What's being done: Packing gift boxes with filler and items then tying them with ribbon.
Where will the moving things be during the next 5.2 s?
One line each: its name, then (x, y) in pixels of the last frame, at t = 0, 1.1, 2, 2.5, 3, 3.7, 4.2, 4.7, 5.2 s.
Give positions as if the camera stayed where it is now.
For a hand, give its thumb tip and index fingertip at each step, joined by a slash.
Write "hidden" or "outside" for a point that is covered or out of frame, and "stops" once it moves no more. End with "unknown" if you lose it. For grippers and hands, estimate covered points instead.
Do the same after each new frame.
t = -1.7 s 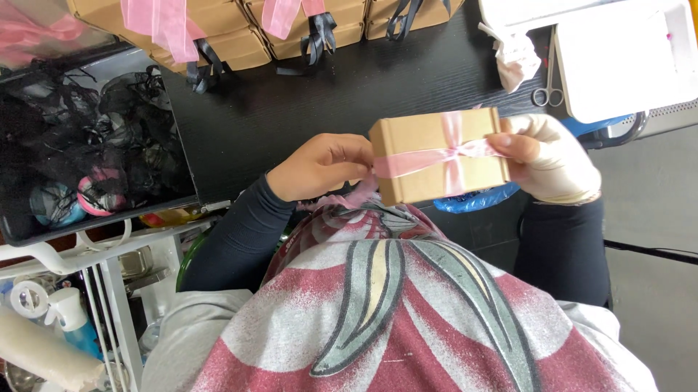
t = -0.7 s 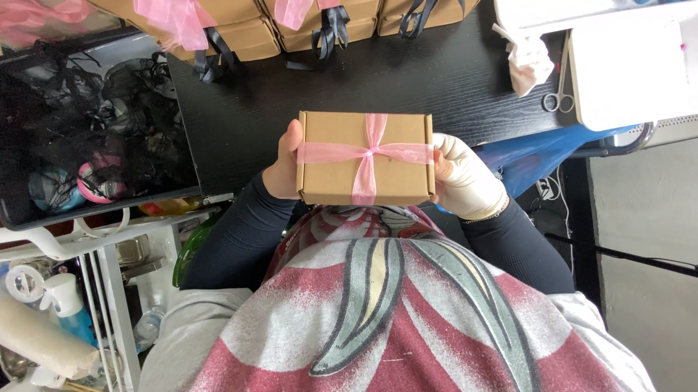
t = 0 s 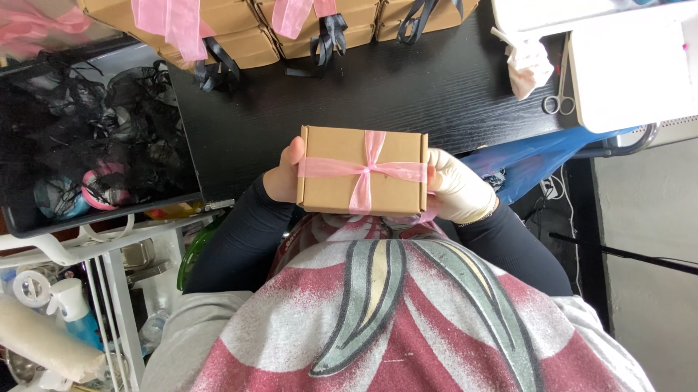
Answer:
closed brown cardboard gift box: (363, 171) (374, 135) (375, 143) (379, 146) (374, 144) (376, 139) (387, 144) (384, 141) (376, 136)
sheer pink ribbon: (366, 170) (380, 127) (379, 142) (380, 143) (380, 140) (375, 130) (384, 134) (385, 132) (383, 149)
left hand: (296, 140)/(351, 144) (364, 140)/(334, 93) (374, 181)/(381, 139) (299, 97)/(286, 64) (392, 165)/(367, 126) (375, 138)/(361, 137) (374, 142)/(369, 141) (377, 143)/(370, 142) (371, 134)/(369, 136)
right hand: (432, 177)/(402, 169) (416, 130)/(432, 149) (427, 128)/(417, 150) (434, 133)/(417, 150) (427, 139)/(414, 155) (409, 166)/(412, 167) (386, 171)/(400, 147) (384, 162)/(397, 148) (423, 228)/(425, 218)

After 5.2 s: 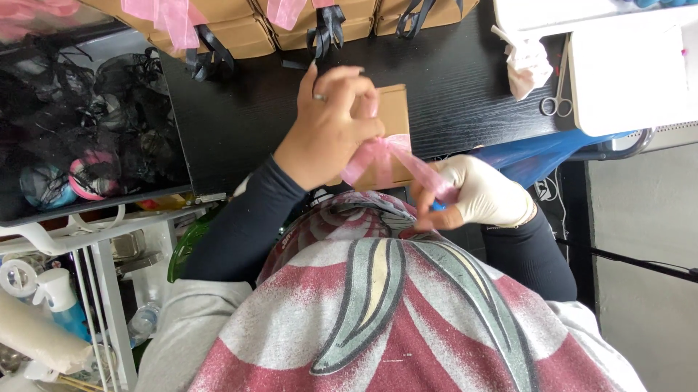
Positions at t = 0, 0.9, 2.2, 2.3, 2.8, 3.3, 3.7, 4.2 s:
sheer pink ribbon: (384, 149) (383, 141) (383, 138) (384, 137) (389, 140) (394, 140) (390, 139) (397, 143)
left hand: (372, 134)/(370, 136) (354, 169)/(339, 169) (363, 172)/(351, 168) (364, 178)/(355, 173) (375, 165)/(385, 156) (379, 149)/(393, 141) (386, 148)/(388, 144) (392, 149)/(391, 143)
right hand: (423, 230)/(425, 219) (458, 134)/(420, 162) (397, 169)/(388, 138) (397, 167)/(388, 137) (397, 169)/(390, 145) (398, 168)/(395, 150) (421, 150)/(410, 159) (455, 156)/(445, 164)

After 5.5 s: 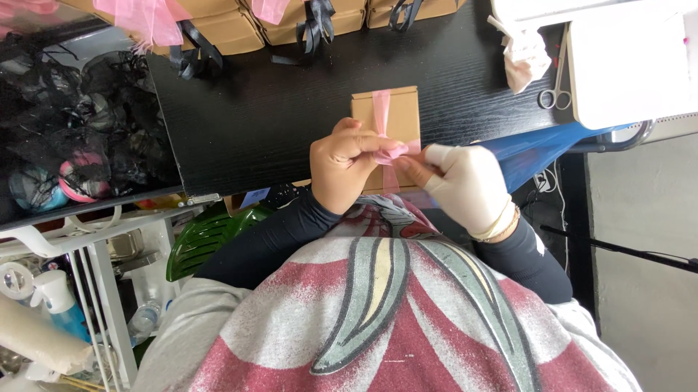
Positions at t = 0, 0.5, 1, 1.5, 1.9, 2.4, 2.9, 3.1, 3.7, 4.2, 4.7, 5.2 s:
closed brown cardboard gift box: (387, 139) (387, 139) (387, 139) (387, 139) (387, 139) (387, 139) (390, 142) (388, 141) (384, 138) (357, 128) (401, 94) outside
sheer pink ribbon: (389, 150) (394, 153) (394, 153) (397, 155) (391, 159) (390, 156) (395, 149) (390, 149) (388, 143) (382, 128) (441, 88) outside
left hand: (392, 148)/(394, 145) (400, 158)/(402, 159) (397, 153)/(402, 155) (401, 158)/(405, 156) (396, 158)/(400, 156) (391, 155)/(382, 129) (363, 157)/(351, 132) (348, 151)/(331, 115) (355, 164)/(342, 129) (358, 168)/(345, 136) (291, 147)/(280, 130) (293, 153)/(288, 136)
right hand: (400, 167)/(410, 164) (414, 147)/(423, 148) (408, 143)/(433, 149) (407, 142)/(434, 158) (408, 158)/(422, 144) (394, 169)/(414, 163) (417, 149)/(431, 150) (424, 146)/(439, 150) (424, 124)/(438, 121) (388, 182)/(400, 104) (427, 137)/(442, 47) outside

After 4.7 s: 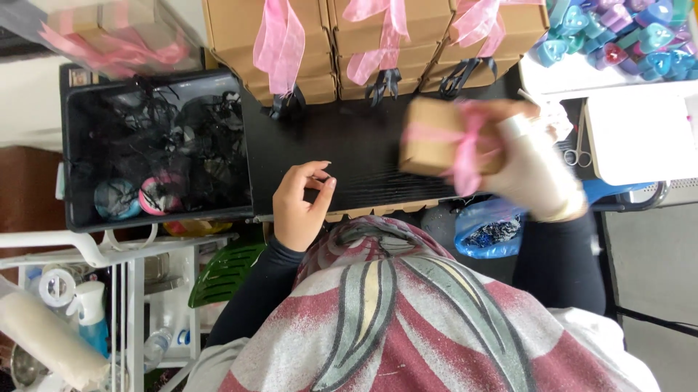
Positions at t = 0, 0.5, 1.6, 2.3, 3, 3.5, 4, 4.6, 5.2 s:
closed brown cardboard gift box: (453, 139) (510, 3) hidden hidden hidden hidden hidden hidden hidden
sheer pink ribbon: (467, 142) outside hidden hidden hidden hidden hidden hidden hidden
open empty cardboard box: hidden hidden hidden hidden hidden (382, 216) (470, 219) (392, 150) (363, 144)
left hand: (334, 181)/(327, 165) (334, 185)/(332, 171) (312, 165)/(311, 162) (345, 176)/(341, 165) (352, 179)/(345, 161) (352, 171)/(347, 155) (352, 182)/(357, 171) (342, 152)/(332, 142) (309, 122)/(287, 112)
right hand: (454, 180)/(469, 111) (520, 41)/outside (421, 226)/(419, 220) (328, 189)/(326, 177) (314, 205)/(313, 183) (403, 246)/(389, 186) (480, 263)/(462, 165) (423, 223)/(463, 131) (447, 227)/(450, 227)

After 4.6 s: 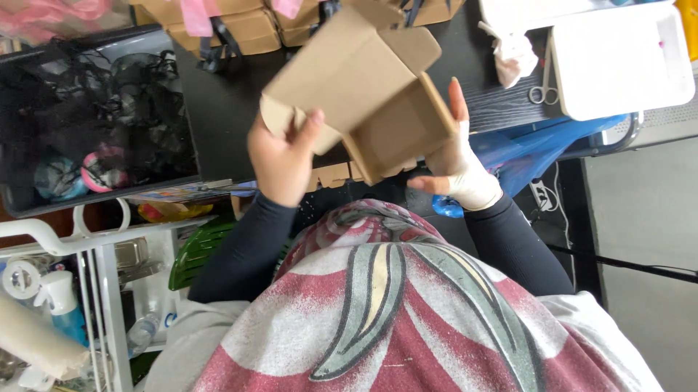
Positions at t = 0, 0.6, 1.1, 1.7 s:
open empty cardboard box: (376, 109) (343, 104) stops
blue plastic bag of shredded filler: (513, 161) (513, 161) (495, 176) (532, 181)
left hand: (318, 115)/(306, 104) (272, 79)/(246, 69) (414, 208)/(413, 202) (419, 193)/(432, 179)
right hand: (415, 190)/(456, 80) (442, 191)/(444, 191) (413, 213)/(421, 201) (440, 186)/(433, 182)

